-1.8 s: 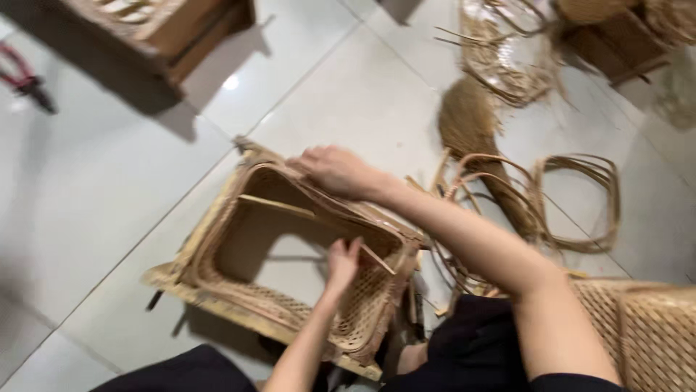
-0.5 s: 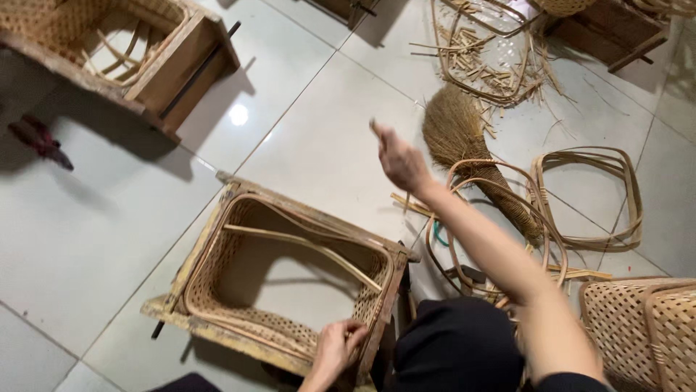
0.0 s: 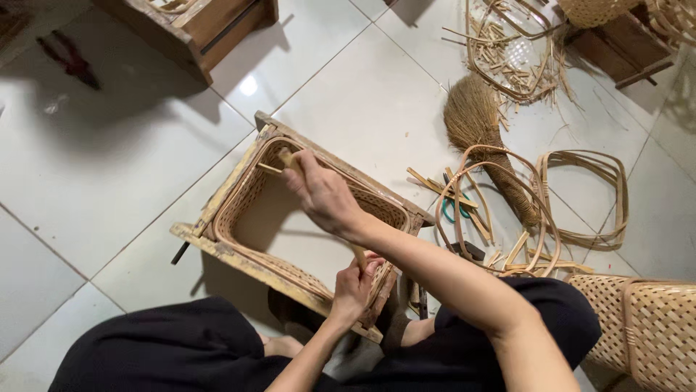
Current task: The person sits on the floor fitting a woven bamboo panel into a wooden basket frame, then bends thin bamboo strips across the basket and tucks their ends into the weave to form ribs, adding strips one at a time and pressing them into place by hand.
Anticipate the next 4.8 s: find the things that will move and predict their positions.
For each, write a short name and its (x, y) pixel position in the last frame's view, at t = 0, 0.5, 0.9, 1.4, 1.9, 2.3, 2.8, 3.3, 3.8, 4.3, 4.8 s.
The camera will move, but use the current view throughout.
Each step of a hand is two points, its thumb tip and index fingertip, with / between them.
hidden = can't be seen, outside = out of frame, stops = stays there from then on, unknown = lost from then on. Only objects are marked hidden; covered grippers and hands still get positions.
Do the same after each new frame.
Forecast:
wooden frame with woven basket: (304, 226) (304, 226) (304, 226) (304, 226) (304, 226) (311, 217) (318, 190) (320, 188) (319, 196) (324, 211) (326, 211)
long bamboo strip: (326, 209) (322, 215) (312, 211) (310, 220) (310, 216) (330, 195) stops
left hand: (373, 261)/(375, 257) (376, 259)/(369, 261) (358, 243)/(352, 234) (349, 246)/(345, 240) (347, 236)/(341, 225) (294, 207)/(290, 195) (129, 298)/(173, 303) (277, 286)/(279, 298) (291, 267)/(308, 237) (320, 291)/(325, 252) (339, 262)/(332, 257)
right hand: (287, 176)/(295, 170) (283, 176)/(295, 178) (271, 176)/(272, 175) (262, 190)/(265, 191) (269, 190)/(271, 189) (338, 302)/(337, 275) (367, 273)/(347, 245) (413, 206)/(405, 192) (390, 257)/(389, 253) (415, 248)/(410, 237) (399, 262)/(394, 259)

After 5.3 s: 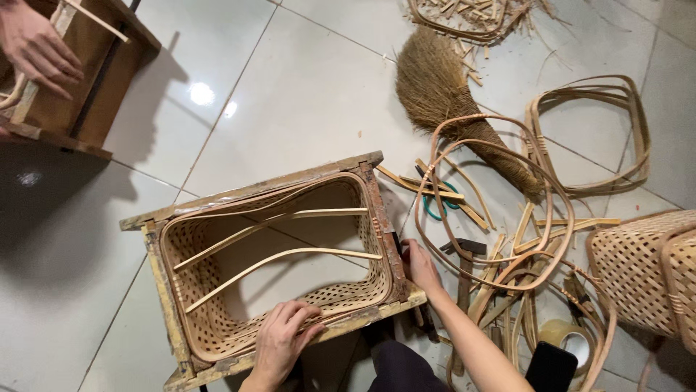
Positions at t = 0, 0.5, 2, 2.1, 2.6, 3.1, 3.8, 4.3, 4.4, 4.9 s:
black-bladed knife with wooden handle: (405, 261) (438, 270) (458, 341) (455, 342) (447, 344) (493, 346) (385, 297) stops
left hand: (323, 328)/(318, 312) (338, 330)/(359, 310) (330, 324)/(325, 313) (330, 323)/(326, 314) (329, 326)/(327, 316) (321, 323)/(314, 307) (321, 315)/(314, 313) (332, 342)/(317, 310) (327, 340)/(317, 308) (325, 342)/(316, 309)
right hand: (405, 253)/(402, 240) (423, 265)/(414, 241) (397, 324)/(378, 292) (397, 325)/(379, 294) (399, 320)/(381, 298) (431, 307)/(418, 280) (392, 295)/(380, 286) (384, 298)/(381, 290) (384, 281)/(380, 278) (380, 166)/(382, 158)

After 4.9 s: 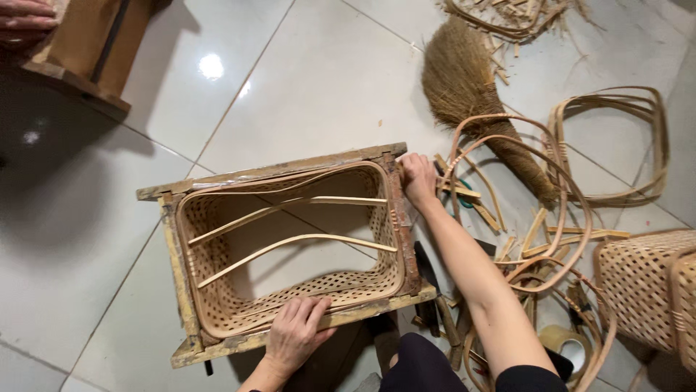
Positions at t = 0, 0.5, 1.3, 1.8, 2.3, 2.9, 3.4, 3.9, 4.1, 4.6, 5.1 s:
short bamboo strip: (440, 183) (393, 223) (360, 236) (360, 236) (362, 242) (355, 243) (351, 227) stops
short bamboo strip: hidden hidden hidden hidden hidden hidden (447, 188) (445, 86) (346, 231) (321, 243) (329, 241)
left hand: (331, 330)/(325, 298) (332, 322)/(325, 300) (333, 275)/(319, 254) (307, 185)/(299, 169) (305, 178)/(300, 169) (304, 180)/(298, 174) (311, 308)/(297, 286) (319, 331)/(302, 304) (321, 327)/(302, 306) (320, 327)/(302, 311) (290, 194)/(282, 178)
right hand: (399, 159)/(401, 151) (408, 125)/(394, 130) (339, 175)/(339, 184) (333, 173)/(337, 181) (328, 178)/(337, 182) (322, 184)/(330, 186) (423, 164)/(428, 158) (438, 88)/(434, 86) (341, 157)/(337, 147) (314, 180)/(312, 176) (310, 184)/(313, 180)

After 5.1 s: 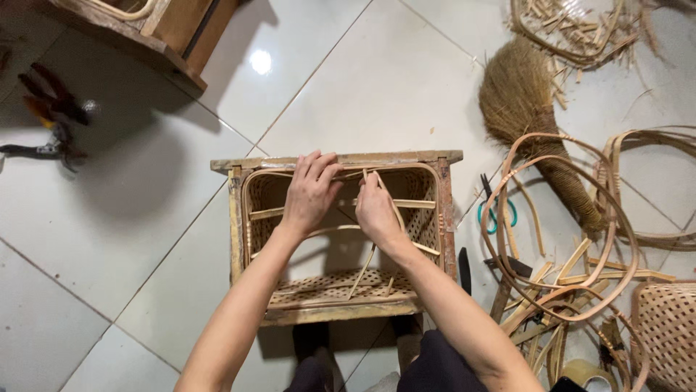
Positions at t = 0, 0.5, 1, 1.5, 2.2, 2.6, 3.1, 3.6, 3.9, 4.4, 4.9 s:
short bamboo strip: hidden hidden hidden hidden (527, 199) (561, 177) (352, 233) (351, 233) (349, 235) (354, 238) (348, 233)
short bamboo strip: hidden hidden hidden hidden hidden (498, 216) (498, 216) (498, 216) (498, 216) (498, 216) (514, 211)
left hand: (342, 189)/(337, 173) (338, 175)/(338, 166) (311, 180)/(310, 168) (310, 173)/(307, 169) (319, 253)/(317, 240) (323, 323)/(318, 299) (328, 320)/(317, 301) (333, 287)/(318, 260) (323, 171)/(320, 161) (321, 172)/(315, 167) (281, 183)/(289, 171)
right hand: (362, 183)/(364, 180) (352, 185)/(359, 184) (337, 184)/(339, 152) (325, 174)/(324, 148) (519, 186)/(524, 177) (558, 179)/(561, 167) (349, 164)/(342, 168) (339, 173)/(337, 176) (330, 173)/(336, 171) (333, 190)/(338, 179) (478, 179)/(474, 164)

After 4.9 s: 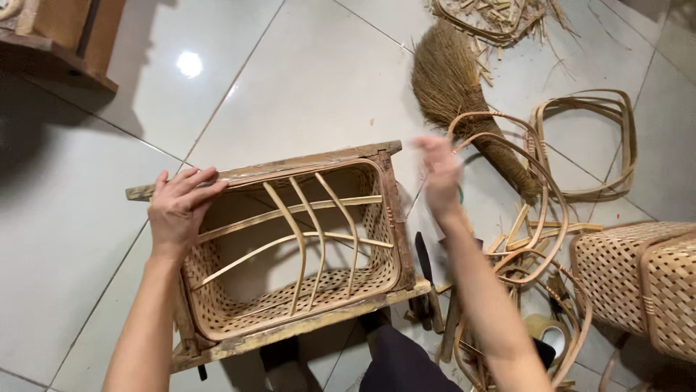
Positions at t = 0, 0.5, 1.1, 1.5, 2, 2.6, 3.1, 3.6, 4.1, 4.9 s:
short bamboo strip: (455, 187) (465, 181) (269, 242) (260, 246) (269, 242) (268, 243) stops
hammer with wooden handle: (450, 316) (450, 316) (450, 316) (450, 316) (450, 316) (450, 316) (450, 316) (470, 296) (448, 293) (274, 192)
left hand: (218, 195)/(224, 181) (223, 192)/(223, 182) (232, 180)/(225, 177) (233, 179)/(225, 176) (232, 177)/(222, 175) (230, 179)/(222, 177) (168, 220)/(172, 211) (180, 272)/(160, 248) (227, 184)/(255, 165) (230, 187)/(253, 168)
right hand: (416, 162)/(411, 149) (452, 161)/(456, 154) (258, 172)/(255, 167) (243, 178)/(242, 182) (240, 186)/(246, 183) (239, 202)/(241, 184) (441, 259)/(440, 254) (446, 273)/(470, 251) (452, 280)/(435, 272) (332, 192)/(323, 159)

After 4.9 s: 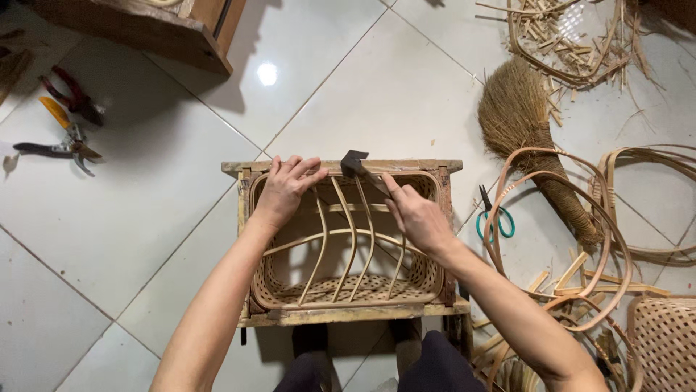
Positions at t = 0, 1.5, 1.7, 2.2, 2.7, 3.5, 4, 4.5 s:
hammer with wooden handle: (375, 183) (478, 244) (479, 270) (427, 332) (356, 311) (290, 233) (493, 160) (469, 195)
left hand: (300, 185)/(323, 171) (300, 189)/(322, 172) (275, 220)/(273, 190) (260, 289)/(242, 251) (262, 279)/(245, 248) (267, 269)/(240, 239) (298, 182)/(308, 161) (276, 234)/(285, 202)
right hand: (391, 205)/(388, 173) (478, 264)/(481, 236) (485, 290)/(491, 263) (459, 344)/(438, 312) (392, 319)/(360, 299) (321, 240)/(304, 212) (488, 190)/(502, 170) (467, 214)/(479, 194)

